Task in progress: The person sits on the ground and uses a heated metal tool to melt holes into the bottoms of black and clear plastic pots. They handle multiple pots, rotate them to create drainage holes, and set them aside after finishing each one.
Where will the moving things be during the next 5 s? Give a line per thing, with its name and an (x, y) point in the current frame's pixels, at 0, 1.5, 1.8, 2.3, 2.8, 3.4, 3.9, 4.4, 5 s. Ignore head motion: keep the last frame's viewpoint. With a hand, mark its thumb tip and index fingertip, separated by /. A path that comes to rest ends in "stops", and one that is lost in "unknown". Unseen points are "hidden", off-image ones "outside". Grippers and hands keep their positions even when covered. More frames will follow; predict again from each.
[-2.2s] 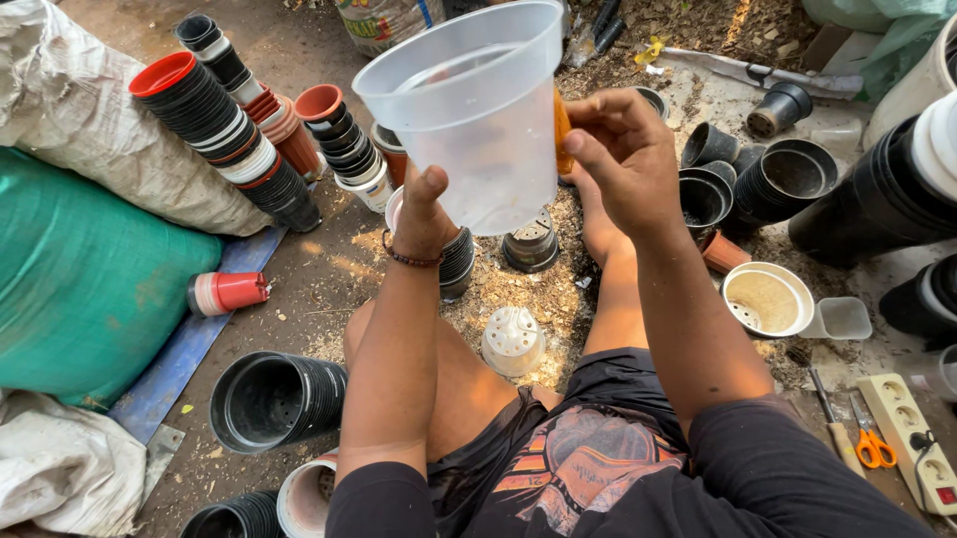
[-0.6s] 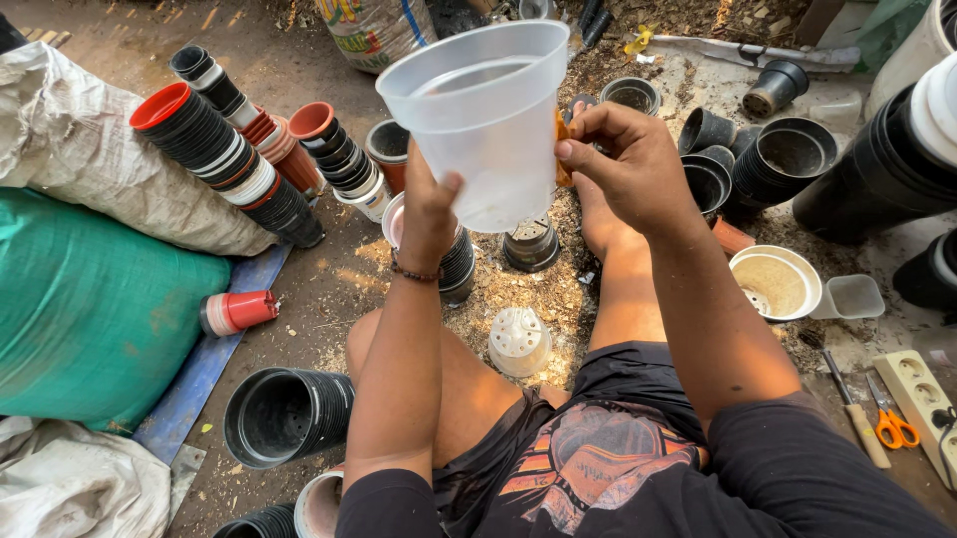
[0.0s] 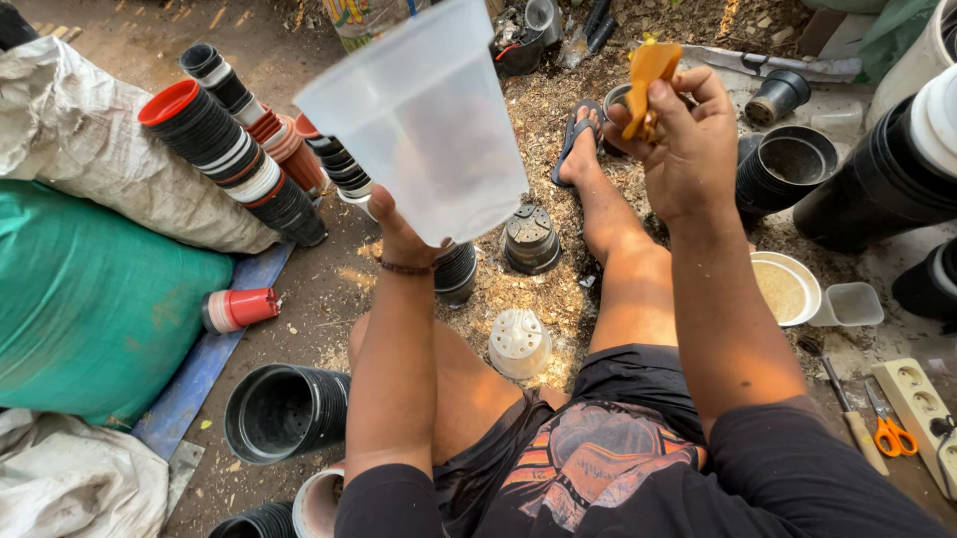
clear plastic pot: (426, 127) (421, 152) (456, 161) (551, 193) (542, 186) (471, 156) (479, 156) (517, 185) (572, 201)
orange sticker label: (648, 84) (609, 147) (724, 169) hidden hidden hidden hidden hidden hidden
left hand: (377, 195)/(433, 129) (374, 206)/(404, 117) (446, 250)/(440, 102) (532, 244)/(470, 143) (503, 205)/(454, 149) (442, 216)/(405, 178) (441, 211)/(406, 176) (471, 199)/(393, 170) (558, 248)/(543, 194)
right hand: (646, 94)/(651, 92) (628, 155)/(633, 117) (730, 135)/(710, 137) (607, 141)/(597, 145) (602, 183)/(602, 171) (579, 187)/(565, 192) (545, 195)/(541, 174) (571, 186)/(561, 164) (560, 206)/(563, 175)

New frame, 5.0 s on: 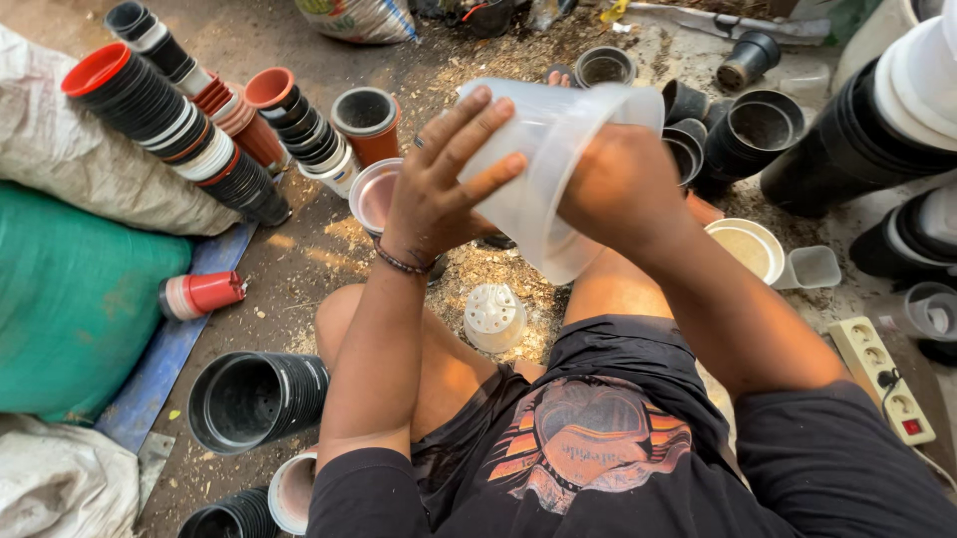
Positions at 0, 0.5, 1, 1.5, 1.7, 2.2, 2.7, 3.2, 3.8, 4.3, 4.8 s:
clear plastic pot: (556, 167) (592, 182) (584, 180) (558, 169) (445, 124) (455, 141) (514, 159) (526, 167) (571, 189) (576, 189) (593, 203)
left hand: (542, 218)/(527, 159) (568, 235)/(593, 186) (499, 181)/(512, 94) (487, 177)/(482, 77) (354, 113)/(390, 51) (342, 107)/(403, 48) (425, 144)/(443, 63) (466, 177)/(469, 84) (520, 189)/(534, 101) (523, 193)/(541, 113) (555, 234)/(549, 122)
right hand: (544, 173)/(547, 140) (534, 178)/(525, 146) (528, 176)/(523, 150) (517, 165)/(518, 146) (537, 147)/(544, 143) (466, 163)/(467, 147) (454, 158)/(450, 141) (500, 106)/(470, 102) (557, 111)/(512, 106) (572, 119)/(533, 116) (568, 143)/(545, 151)

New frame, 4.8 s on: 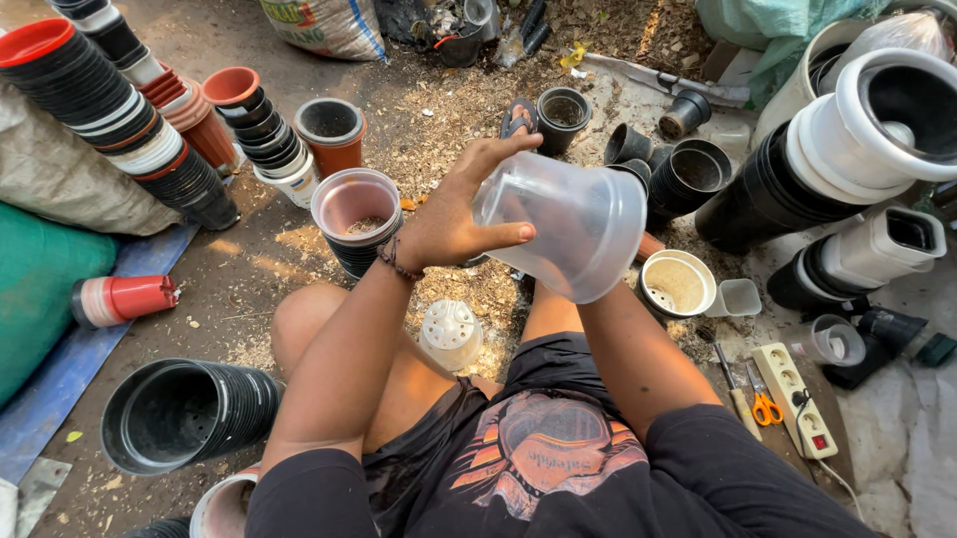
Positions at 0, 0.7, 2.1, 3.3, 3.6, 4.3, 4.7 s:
clear plastic pot: (564, 221) (397, 154) (687, 275) (597, 246) (586, 241) (579, 233) (577, 230)
soldering iron with cream handle: (736, 392) (736, 392) (740, 400) (844, 325) (784, 341) (770, 337) (765, 336)
left hand: (532, 243)/(534, 140) (272, 155)/(323, 45) (646, 345)/(696, 227) (591, 318)/(608, 230) (592, 309)/(609, 232) (586, 299)/(618, 247) (584, 298)/(617, 247)
right hand: (541, 166)/(519, 172) (512, 211)/(506, 209) (768, 422)/(730, 417) (913, 362)/(891, 353) (835, 377)/(838, 364) (806, 375)/(822, 358) (803, 379)/(815, 362)

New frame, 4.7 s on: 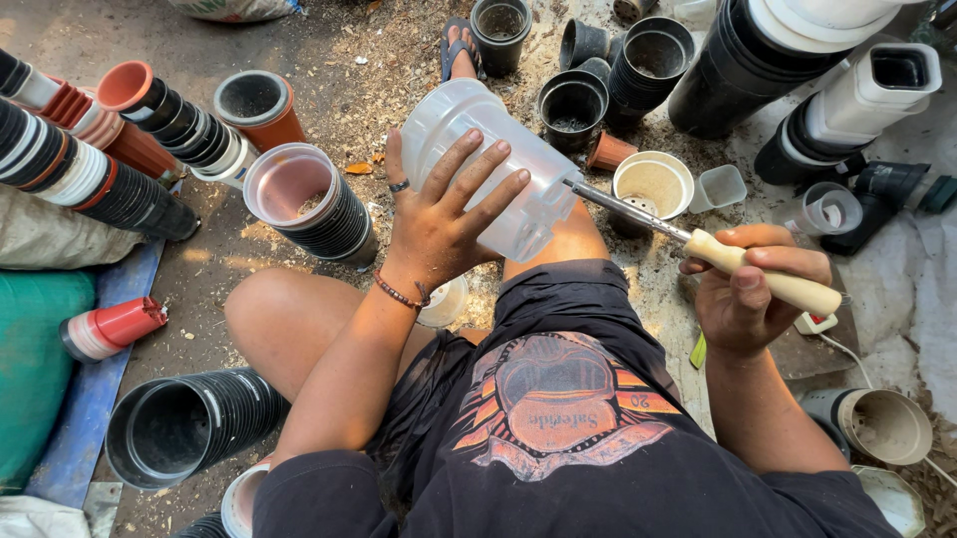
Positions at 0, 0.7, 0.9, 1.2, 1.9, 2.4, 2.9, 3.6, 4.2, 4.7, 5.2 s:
soldering iron with cream handle: (695, 242) (686, 250) (684, 252) (688, 253) (694, 251) (697, 248) (700, 250) (696, 256) (705, 265) stops
left hand: (520, 239)/(528, 179) (520, 248)/(524, 183) (521, 246)/(523, 182) (521, 243)/(522, 182) (523, 246)/(525, 184) (524, 247)/(526, 183) (519, 251)/(527, 184) (524, 250)/(523, 181) (522, 255)/(498, 171) stops
right hand: (751, 276)/(766, 252) (738, 287)/(750, 259) (735, 284)/(747, 260) (728, 286)/(744, 261) (729, 278)/(745, 257) (735, 279)/(752, 255) (735, 285)/(757, 258) (727, 294)/(751, 264) (744, 295)/(764, 266) (739, 299)/(752, 268) (730, 291)/(741, 267)

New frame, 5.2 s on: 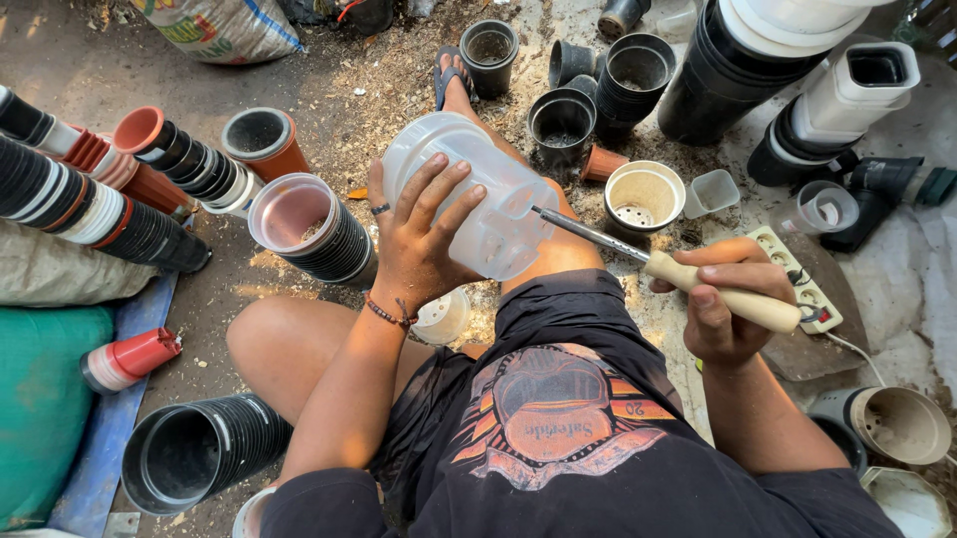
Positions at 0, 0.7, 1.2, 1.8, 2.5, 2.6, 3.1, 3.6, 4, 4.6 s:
left hand: (506, 267)/(481, 191) (506, 267)/(483, 192) (510, 267)/(485, 195) (508, 268)/(484, 194) (497, 265)/(446, 181) (497, 265)/(446, 182) (501, 264)/(458, 189) stops
right hand: (703, 289)/(713, 265) (697, 280)/(706, 258) (696, 287)/(707, 264) (692, 292)/(698, 270) (724, 306)/(742, 278) (714, 304)/(734, 276) (704, 304)/(718, 276) (696, 306)/(709, 279) (692, 305)/(702, 286) (691, 300)/(701, 286)

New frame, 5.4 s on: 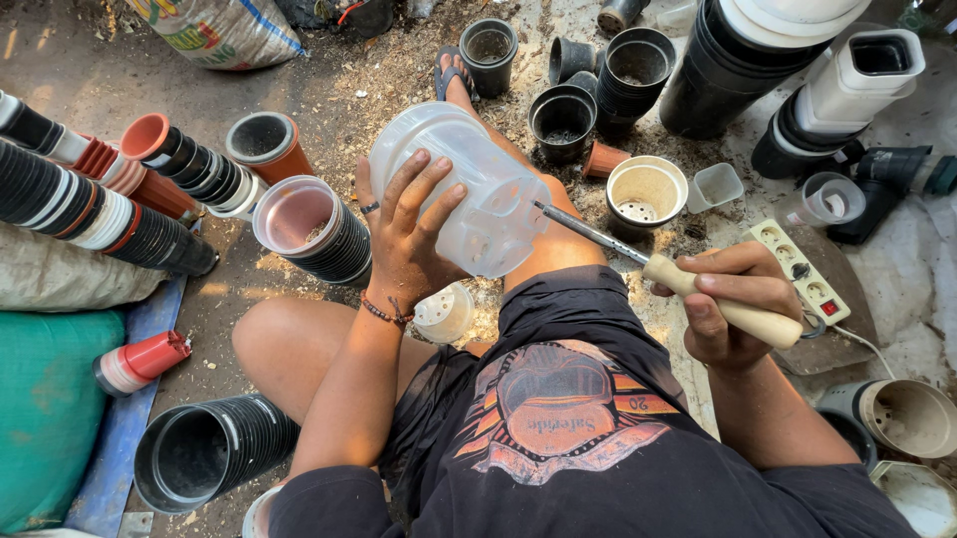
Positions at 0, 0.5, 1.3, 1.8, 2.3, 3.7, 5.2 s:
soldering iron with cream handle: (653, 266) (656, 263) (660, 262) (660, 263) (657, 267) (652, 279) (641, 287)
left hand: (503, 257)/(461, 189) (504, 255)/(461, 191) (505, 260)/(466, 195) (505, 262)/(470, 194) (506, 261)/(470, 195) (497, 246)/(445, 184) (492, 236)/(449, 188)
right hand: (696, 294)/(706, 275) (699, 298)/(713, 275) (700, 295)/(717, 270) (702, 296)/(719, 272) (698, 303)/(710, 283) (696, 314)/(709, 289) (677, 318)/(689, 303)

